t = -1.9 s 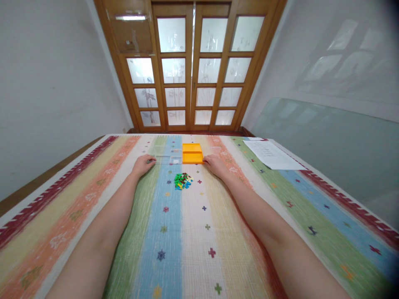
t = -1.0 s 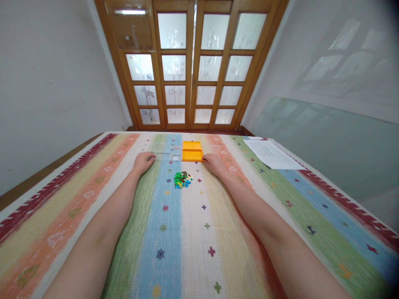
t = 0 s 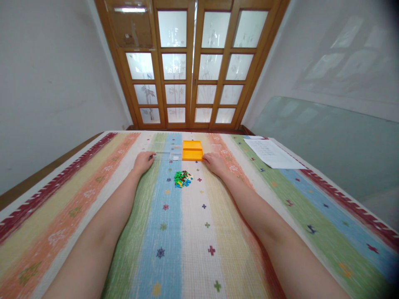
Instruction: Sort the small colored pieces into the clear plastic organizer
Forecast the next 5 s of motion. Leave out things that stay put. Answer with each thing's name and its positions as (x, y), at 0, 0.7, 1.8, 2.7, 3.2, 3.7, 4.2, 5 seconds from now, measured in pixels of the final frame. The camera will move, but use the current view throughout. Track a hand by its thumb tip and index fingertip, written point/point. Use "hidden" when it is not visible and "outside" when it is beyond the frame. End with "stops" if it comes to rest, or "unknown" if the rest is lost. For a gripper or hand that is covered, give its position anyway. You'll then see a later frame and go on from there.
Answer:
pile of small colored pieces: (183, 179) (183, 179) (183, 179) (183, 179) (183, 179) (186, 181) (187, 176) (184, 170)
left hand: (153, 159)/(156, 155) (153, 159)/(156, 155) (154, 158)/(155, 153) (153, 158)/(156, 154) (158, 157)/(160, 152) (192, 189)/(196, 176) (195, 177)/(196, 175) (179, 169)/(183, 165)
right hand: (205, 160)/(203, 160) (204, 161)/(203, 161) (205, 160)/(203, 154) (216, 156)/(214, 156) (217, 154)/(215, 155) (217, 154)/(215, 154) (215, 154)/(213, 154) (201, 159)/(198, 160)

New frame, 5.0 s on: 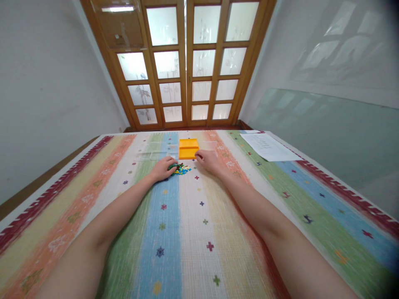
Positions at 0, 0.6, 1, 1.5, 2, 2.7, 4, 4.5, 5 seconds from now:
left hand: (177, 168)/(180, 165) (171, 169)/(175, 167) (167, 169)/(171, 167) (167, 166)/(170, 165) (174, 170)/(178, 168) (167, 165)/(170, 162) (168, 170)/(168, 170) (167, 171)/(167, 170) (165, 166)/(166, 165)
right hand: (198, 157)/(195, 159) (189, 168)/(187, 166) stops

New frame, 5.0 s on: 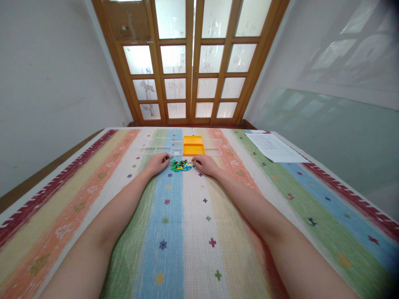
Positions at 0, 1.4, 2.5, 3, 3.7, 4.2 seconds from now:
small green piece: (168, 159) hidden (148, 151) stops
small green piece: hidden hidden (170, 159) (171, 159) (148, 150) hidden

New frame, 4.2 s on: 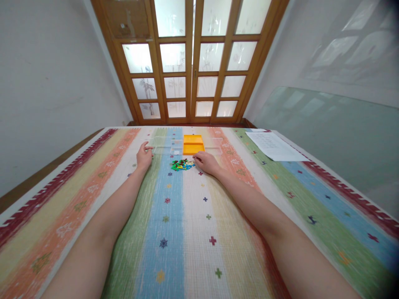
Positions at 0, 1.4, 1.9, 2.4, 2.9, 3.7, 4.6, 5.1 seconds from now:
small white piece: hidden (190, 158) (205, 145) hidden hidden hidden hidden hidden
left hand: (151, 151)/(149, 142) (172, 161)/(176, 160) (172, 161)/(176, 160) (172, 161)/(176, 161) (174, 161)/(178, 161) (178, 163)/(181, 164) (179, 166)/(183, 165) (178, 163)/(183, 160)
right hand: (195, 159)/(193, 159) (193, 160)/(189, 159) (207, 148)/(204, 147) (211, 147)/(208, 146) (192, 161)/(187, 160) (192, 161)/(188, 161) stops

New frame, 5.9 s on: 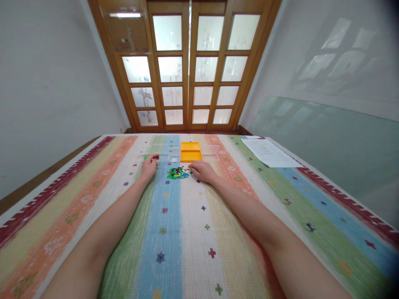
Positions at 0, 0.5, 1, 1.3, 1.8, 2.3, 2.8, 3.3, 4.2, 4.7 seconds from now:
small yellow piece: hidden (189, 167) (190, 166) (194, 162) (198, 158) (198, 156) (200, 156) hidden hidden hidden
small white piece: hidden hidden hidden hidden hidden hidden hidden hidden (191, 171) (209, 155)
left hand: (155, 161)/(160, 156) (156, 161)/(156, 152) (164, 164)/(167, 157) (166, 165)/(170, 159) stops
right hand: (191, 168)/(188, 169) (190, 169)/(188, 170) (191, 170)/(191, 170) (193, 165)/(193, 165) (199, 160)/(197, 159) (201, 159)/(197, 157) (202, 158)/(199, 157) (199, 159)/(197, 152) (192, 172)/(192, 172) (209, 154)/(209, 154)

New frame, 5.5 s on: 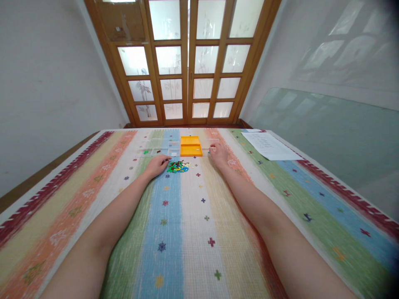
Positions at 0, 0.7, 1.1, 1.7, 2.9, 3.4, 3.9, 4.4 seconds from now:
small green piece: hidden (170, 163) (162, 155) (142, 151) hidden hidden hidden hidden
small dark brown piece: hidden hidden hidden hidden (173, 163) (169, 158) (156, 153) (155, 152)
left hand: (168, 162)/(172, 160) (170, 164)/(172, 164) (163, 156)/(164, 154) (143, 150)/(142, 147) (173, 166)/(176, 165) (169, 160)/(172, 160) (156, 152)/(157, 151) (156, 151)/(156, 149)
right hand: (212, 148)/(211, 148) (203, 152)/(201, 152) (201, 153)/(200, 153) stops

